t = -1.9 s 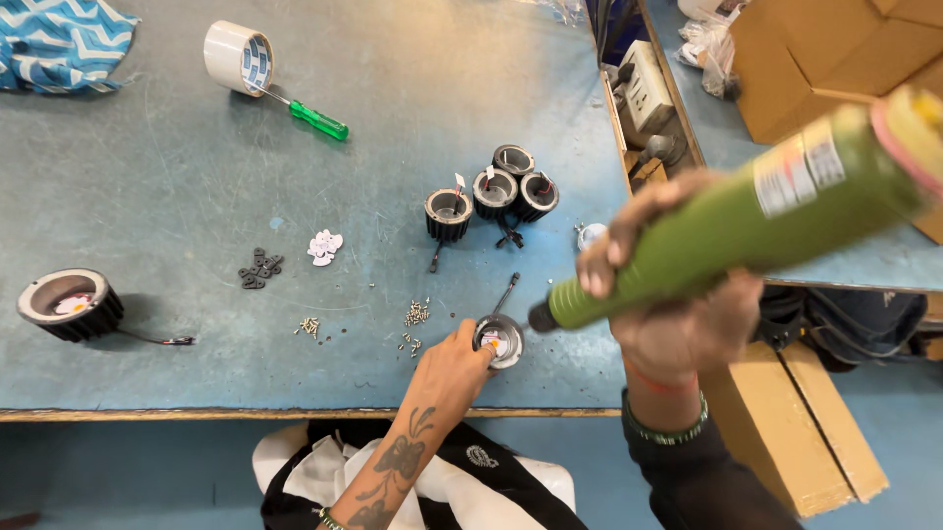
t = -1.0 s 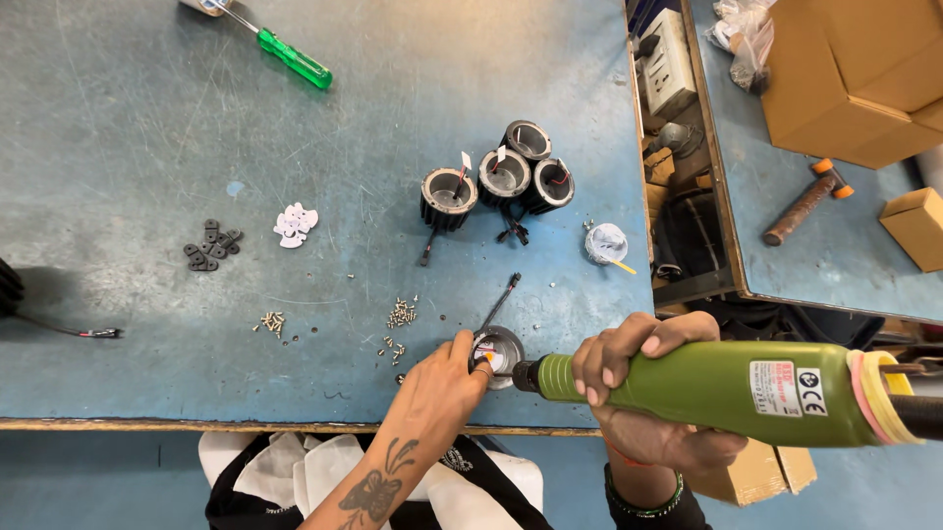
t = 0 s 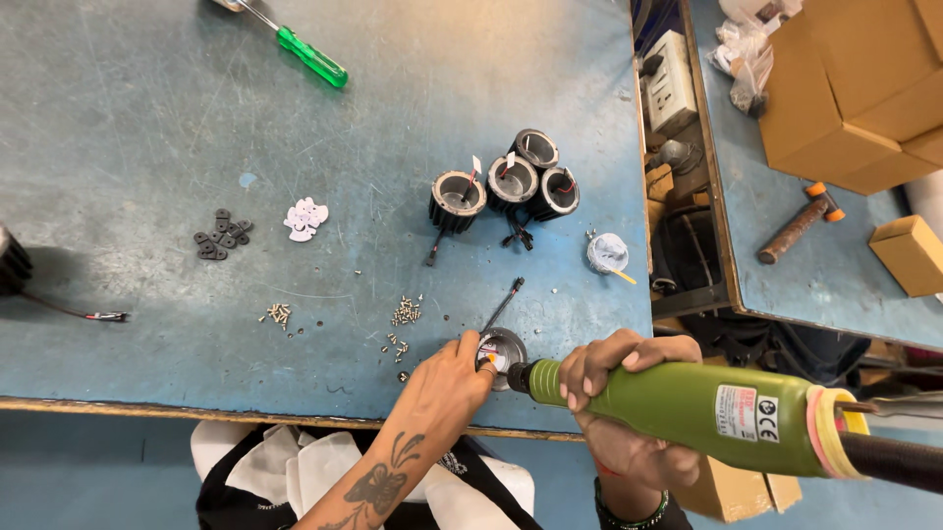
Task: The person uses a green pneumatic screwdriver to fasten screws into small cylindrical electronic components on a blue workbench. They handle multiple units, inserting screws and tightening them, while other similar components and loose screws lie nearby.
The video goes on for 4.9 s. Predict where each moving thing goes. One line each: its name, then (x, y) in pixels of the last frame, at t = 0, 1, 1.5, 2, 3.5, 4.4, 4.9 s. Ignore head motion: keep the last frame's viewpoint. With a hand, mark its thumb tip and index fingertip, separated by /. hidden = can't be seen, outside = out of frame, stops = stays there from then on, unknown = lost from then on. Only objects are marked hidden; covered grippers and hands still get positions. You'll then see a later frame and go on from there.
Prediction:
green pneumatic screwdriver: (700, 409) (708, 388) (693, 360) (670, 341) (684, 383) (692, 395) (713, 386)
left hand: (470, 385)/(475, 374) (471, 380)/(477, 375) (471, 384)/(477, 374) (479, 380)/(482, 368) (480, 390)/(476, 324) (490, 391)/(484, 327) (491, 387)/(481, 322)
right hand: (687, 446)/(635, 362) (705, 428)/(643, 348) (689, 401)/(637, 322) (678, 381)/(612, 311) (686, 423)/(615, 352) (692, 437)/(622, 361) (713, 421)/(643, 345)

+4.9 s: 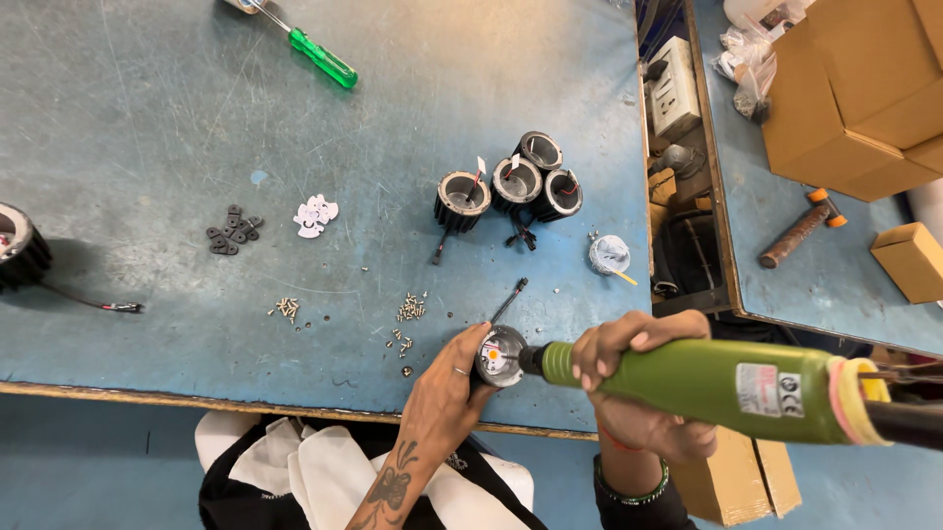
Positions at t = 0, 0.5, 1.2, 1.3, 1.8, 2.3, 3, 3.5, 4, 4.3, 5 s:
green pneumatic screwdriver: (710, 384) (679, 354) (811, 304) (803, 219) stops
black finned cylindrical LED housing: (498, 356) (499, 359) (497, 358) (495, 364) (481, 386) (474, 385) (382, 364) (343, 358) (451, 413) (472, 421) (474, 411)
left hand: (492, 386)/(484, 321) (492, 386)/(482, 318) (487, 385)/(482, 322) (485, 390)/(475, 328) (462, 399)/(461, 350) (460, 401)/(453, 352) (381, 397)/(356, 331) (314, 364)/(351, 334) (468, 433)/(419, 400) (472, 431)/(441, 418) (459, 421)/(460, 401)
right hand: (711, 420)/(643, 344) (678, 390)/(622, 318) (683, 369)/(737, 303) (605, 377)/(661, 348) (494, 365)/(489, 345) (485, 369)/(487, 352) (465, 370)/(453, 343) (425, 379)/(425, 368) (490, 362)/(473, 342) (528, 399)/(497, 366) (485, 384)/(472, 361)

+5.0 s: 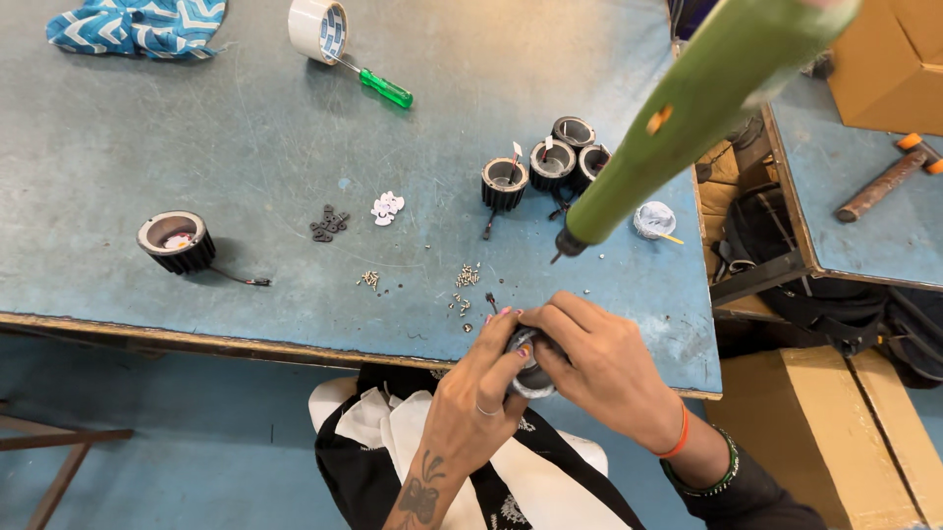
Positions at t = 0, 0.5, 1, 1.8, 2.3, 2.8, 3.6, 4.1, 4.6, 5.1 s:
black finned cylindrical LED housing: (530, 364) (467, 321) (547, 327) (530, 329) (536, 330) (532, 330) (538, 318) stops
small black plastic clip: hidden hidden hidden hidden hidden hidden (354, 220) (432, 290) (552, 303) (544, 310)
left hand: (521, 381)/(515, 349) (446, 333)/(479, 306) (529, 365)/(481, 317) (543, 351)/(516, 300) (532, 355)/(530, 314) (544, 345)/(551, 319) (555, 332)/(555, 313) (545, 336)/(546, 309) (553, 334)/(549, 317) (554, 337)/(548, 321)
right hand: (538, 339)/(523, 317) (545, 335)/(528, 292) (565, 353)/(559, 293) (547, 323)/(545, 309) (555, 364)/(543, 349) (516, 289)/(497, 280) (352, 228)/(350, 214) (446, 299)/(438, 282) (564, 310)/(557, 295) (563, 316)/(546, 305)

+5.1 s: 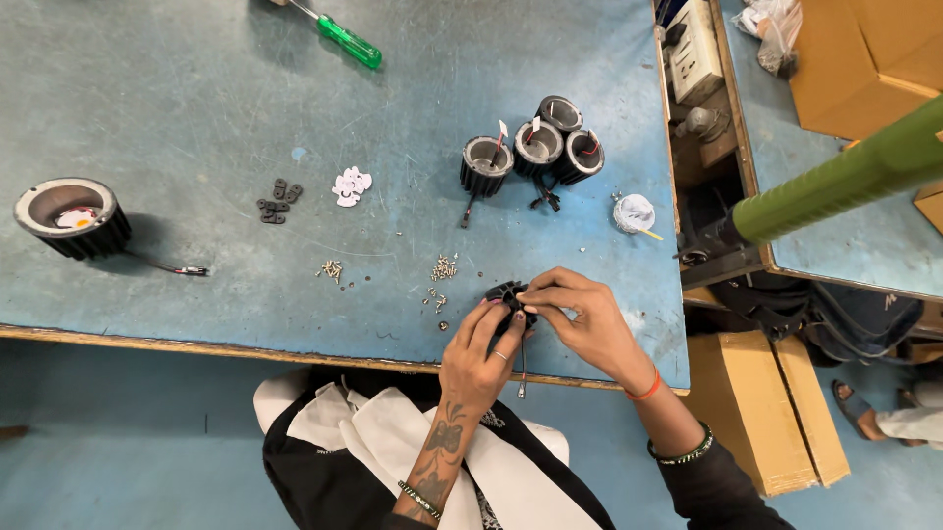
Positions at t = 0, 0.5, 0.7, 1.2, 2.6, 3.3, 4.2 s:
black finned cylindrical LED housing: (508, 306) (505, 312) (504, 314) (504, 314) (496, 325) (503, 316) (495, 312)
small black plastic clip: (517, 302) (513, 309) (517, 312) (517, 311) (508, 323) hidden hidden
left hand: (525, 329)/(520, 313) (513, 341)/(517, 324) (510, 343)/(517, 325) (515, 343)/(518, 323) (500, 345)/(508, 326) (516, 335)/(515, 315) (503, 332)/(499, 312)
right hand: (536, 309)/(520, 296) (529, 314)/(519, 303) (534, 318)/(528, 305) (533, 317)/(527, 302) (516, 328)/(519, 318) (494, 263)/(489, 256) (433, 268)/(430, 261)

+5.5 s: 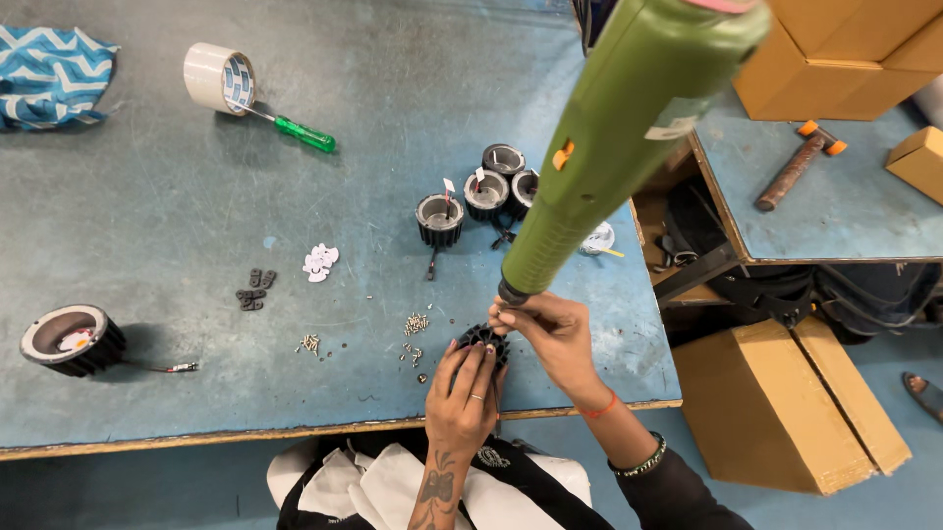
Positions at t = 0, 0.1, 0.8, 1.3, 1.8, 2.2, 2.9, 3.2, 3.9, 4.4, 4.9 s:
green pneumatic screwdriver: (611, 132) (640, 143) (729, 175) (744, 130) (683, 132) (730, 207) (654, 280) (651, 281) (641, 282) (599, 283) (617, 283)
small metal screw: (495, 312) (502, 323) (561, 350) (584, 298) (548, 286) (522, 328) hidden hidden hidden hidden hidden
right hand: (506, 316)/(499, 301) (513, 326)/(507, 313) (570, 353)/(565, 338) (588, 305)/(593, 289) (639, 246)/(609, 193) (720, 285)/(617, 218) (637, 335)/(575, 281) (631, 338)/(573, 283) (624, 342)/(566, 287) (590, 341)/(540, 290) (612, 341)/(551, 293)

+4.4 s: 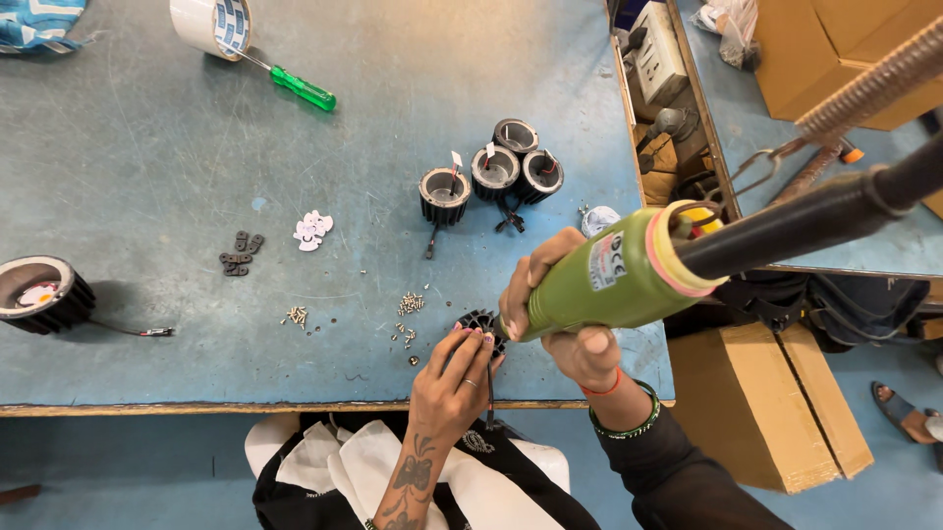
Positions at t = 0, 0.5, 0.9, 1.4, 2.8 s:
green pneumatic screwdriver: (607, 277) (625, 279) (723, 250) (695, 243) (623, 293)
left hand: (495, 354)/(488, 337) (495, 351)/(488, 334) (447, 361)/(449, 334) (402, 307)/(397, 304) (460, 374)/(431, 353)
right hand: (596, 340)/(544, 279) (619, 341)/(556, 284) (715, 306)/(653, 230) (685, 302)/(631, 232) (625, 338)/(557, 259)

